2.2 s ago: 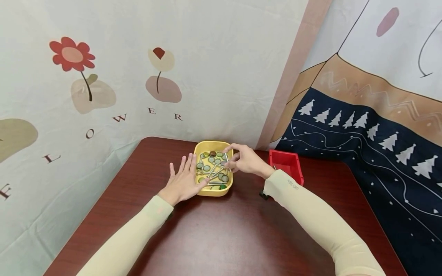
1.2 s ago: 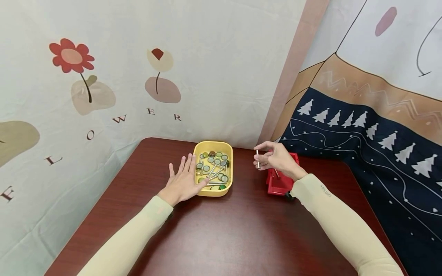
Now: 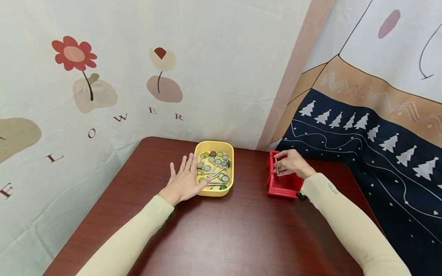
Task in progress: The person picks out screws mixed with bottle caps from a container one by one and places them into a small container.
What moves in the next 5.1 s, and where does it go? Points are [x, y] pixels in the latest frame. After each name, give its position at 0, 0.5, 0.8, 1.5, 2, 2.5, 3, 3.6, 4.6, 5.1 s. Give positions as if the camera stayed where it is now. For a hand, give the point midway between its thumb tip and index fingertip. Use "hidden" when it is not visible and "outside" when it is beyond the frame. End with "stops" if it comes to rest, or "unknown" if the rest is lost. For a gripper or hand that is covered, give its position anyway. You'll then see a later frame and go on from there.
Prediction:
right hand: [269, 162] [268, 162] [269, 159] [255, 156] [232, 165] [213, 172] [207, 176] [205, 176] [208, 169] [206, 163]

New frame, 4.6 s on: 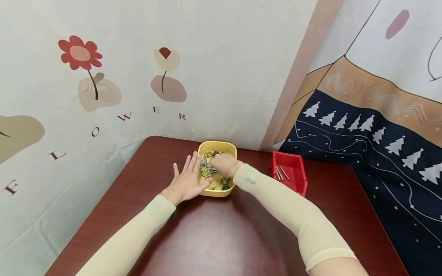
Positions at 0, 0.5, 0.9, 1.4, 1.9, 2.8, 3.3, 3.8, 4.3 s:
long silver screw: hidden hidden [219, 163] [224, 162] [226, 163] [246, 168] [261, 164] [272, 163] [278, 162]
right hand: [211, 169] [209, 163] [208, 161] [212, 160] [216, 161] [236, 163] [253, 159] [263, 158] [270, 157]

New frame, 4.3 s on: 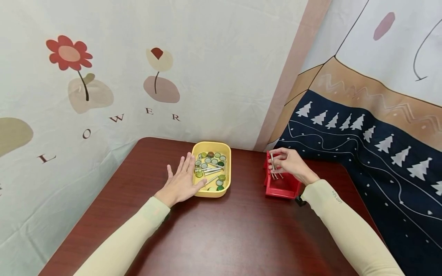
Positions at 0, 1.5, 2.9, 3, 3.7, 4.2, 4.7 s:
right hand: [264, 157] [265, 165] [252, 156] [249, 157] [225, 161] [210, 164] [202, 173]

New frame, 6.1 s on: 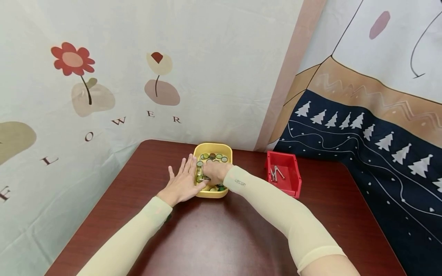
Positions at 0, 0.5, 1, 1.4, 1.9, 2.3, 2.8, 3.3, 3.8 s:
long silver screw: hidden [208, 164] [214, 161] [215, 161] [217, 160] [224, 163] [235, 165] [241, 164] [251, 163]
right hand: [200, 179] [207, 170] [207, 164] [206, 161] [208, 162] [212, 162] [221, 161] [229, 161] [240, 158]

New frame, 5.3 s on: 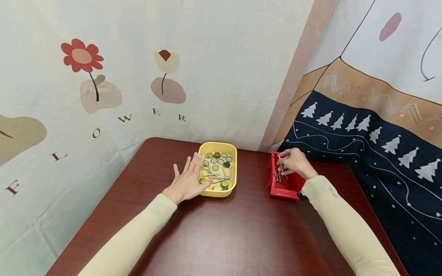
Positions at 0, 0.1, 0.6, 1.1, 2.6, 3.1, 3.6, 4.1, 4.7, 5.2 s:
long silver screw: [282, 166] [281, 167] [278, 173] [280, 175] hidden hidden hidden hidden hidden hidden
right hand: [272, 159] [271, 161] [271, 164] [268, 156] [206, 178] [205, 180] [207, 176] [208, 173] [212, 169] [215, 165]

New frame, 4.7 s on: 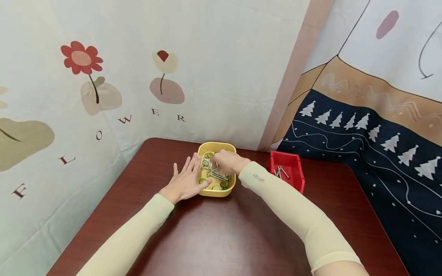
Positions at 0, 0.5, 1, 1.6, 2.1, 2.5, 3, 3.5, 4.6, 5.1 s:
long silver screw: [215, 168] [222, 163] [227, 163] [239, 162] [252, 161] [263, 160] [279, 162] [281, 167] [276, 169] [276, 170]
right hand: [211, 169] [214, 165] [223, 163] [235, 167] [246, 166] [257, 157] [271, 158] [273, 162] [269, 164] [271, 165]

